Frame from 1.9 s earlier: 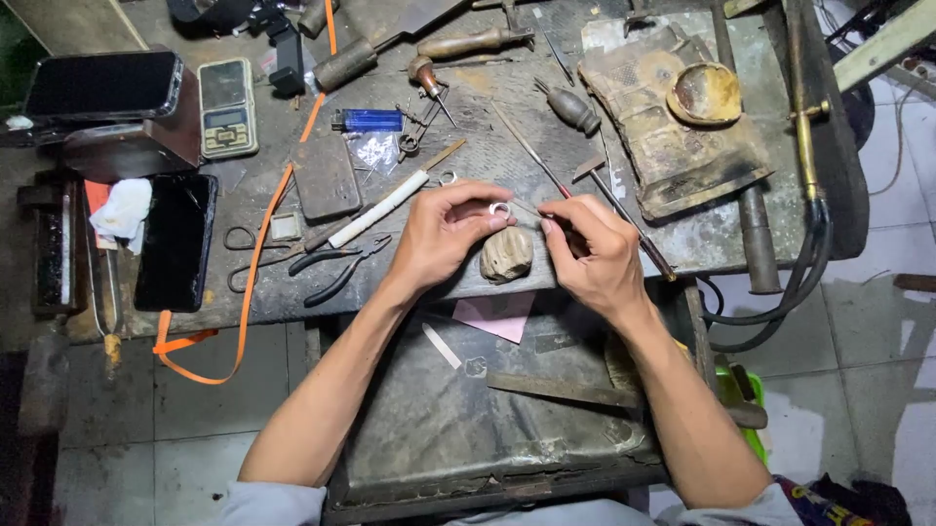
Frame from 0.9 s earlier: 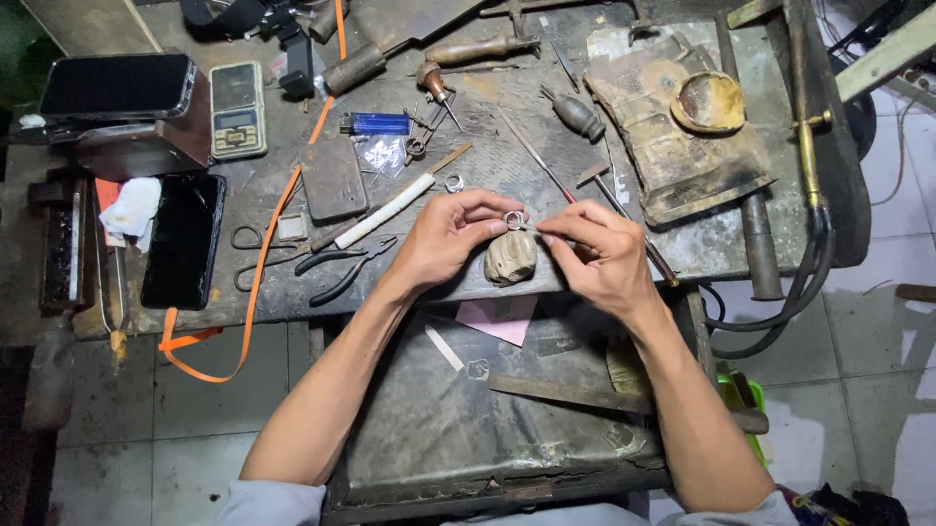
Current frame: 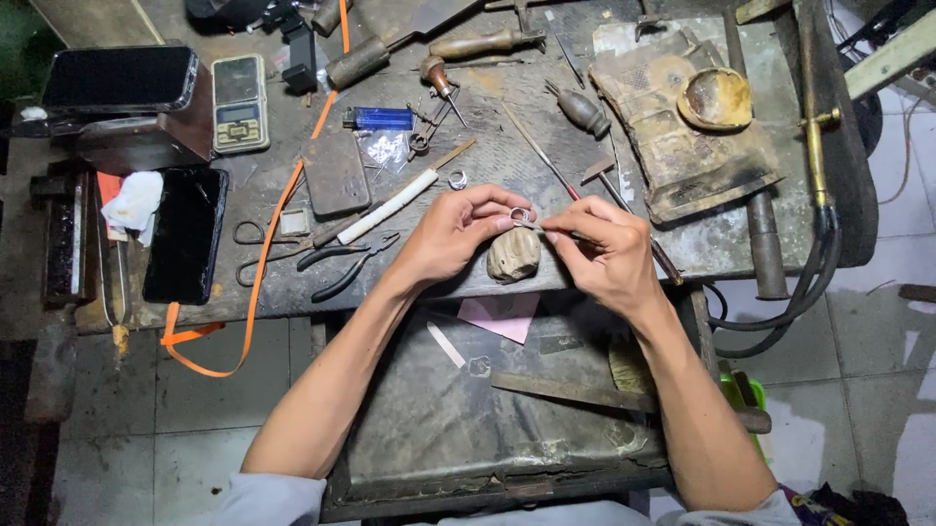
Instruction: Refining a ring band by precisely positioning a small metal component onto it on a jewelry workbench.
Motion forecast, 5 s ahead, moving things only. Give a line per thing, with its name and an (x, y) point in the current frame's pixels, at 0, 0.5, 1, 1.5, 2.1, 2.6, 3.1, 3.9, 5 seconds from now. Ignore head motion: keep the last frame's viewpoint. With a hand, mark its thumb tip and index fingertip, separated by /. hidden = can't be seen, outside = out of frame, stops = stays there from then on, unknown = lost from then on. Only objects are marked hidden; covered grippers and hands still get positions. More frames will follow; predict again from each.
left hand: (511, 221)/(528, 198) (513, 220)/(529, 197) (513, 217)/(532, 196) (515, 216)/(535, 197) (515, 215)/(537, 198) (515, 214)/(537, 198) (515, 213)/(537, 198) (513, 214)/(535, 198) (504, 221)/(509, 209)

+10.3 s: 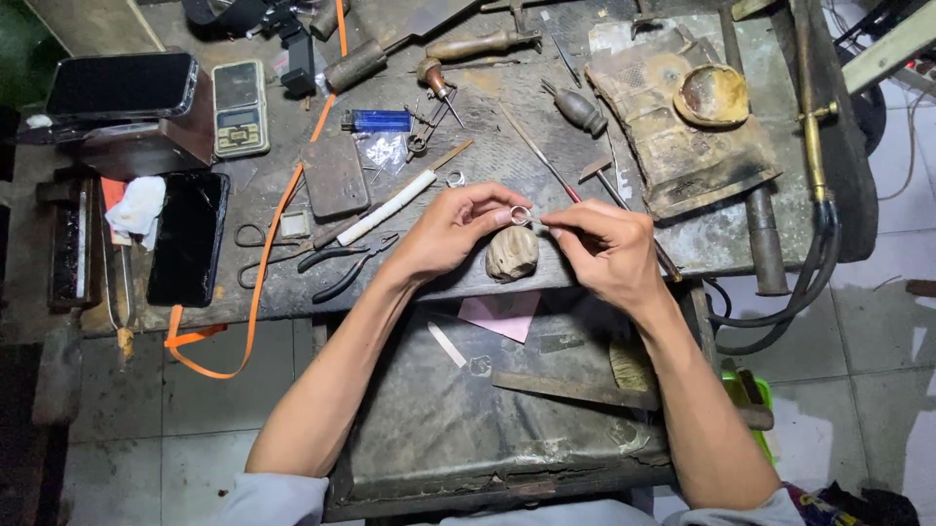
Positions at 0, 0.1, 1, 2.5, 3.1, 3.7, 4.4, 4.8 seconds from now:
small thin grey abrasive strip: (537, 222) (540, 217) (539, 216) (540, 217) (488, 319) (516, 251) (546, 179) (521, 198)
left hand: (510, 212)/(528, 196) (511, 210)/(528, 196) (513, 208)/(535, 195) (513, 212)/(532, 198) (510, 212)/(529, 197) (511, 216)/(529, 198) (506, 219)/(516, 171) (510, 221)/(523, 181)
right hand: (557, 223)/(543, 223) (559, 219)/(542, 217) (559, 219)/(542, 216) (559, 219)/(542, 216) (497, 327)/(494, 316) (520, 444)/(510, 446) (538, 190)/(534, 171) (552, 220)/(536, 208)

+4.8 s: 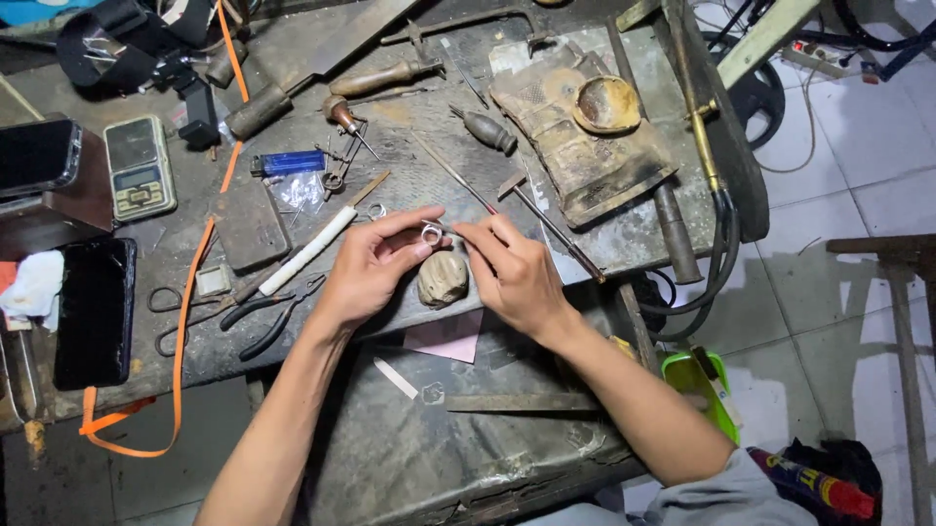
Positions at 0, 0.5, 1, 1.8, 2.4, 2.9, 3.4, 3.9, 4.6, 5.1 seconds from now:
small thin grey abrasive strip: (440, 225) (449, 228) (451, 228) (447, 245) (445, 245) (442, 244) (445, 242) (446, 235) (448, 236) (444, 247)
left hand: (434, 248)/(440, 208) (432, 245)/(435, 215) (435, 241)/(436, 227) (431, 245)/(433, 213) (429, 243)/(436, 215) (429, 244)/(434, 217) (429, 247)/(429, 224) stops

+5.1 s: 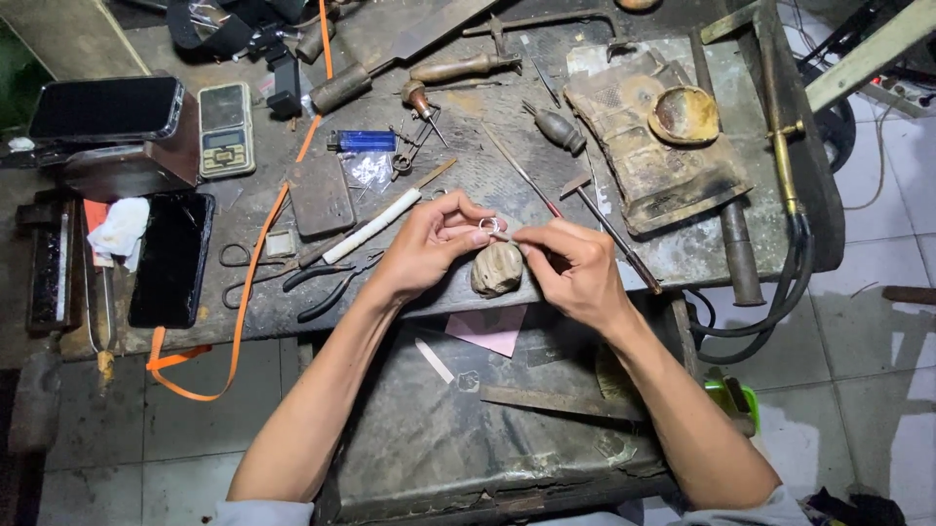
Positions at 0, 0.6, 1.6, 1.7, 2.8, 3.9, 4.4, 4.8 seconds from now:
left hand: (488, 237)/(487, 215) (489, 236)/(488, 215) (487, 236)/(484, 216) (489, 236)/(486, 215) (486, 226)/(502, 205) stops

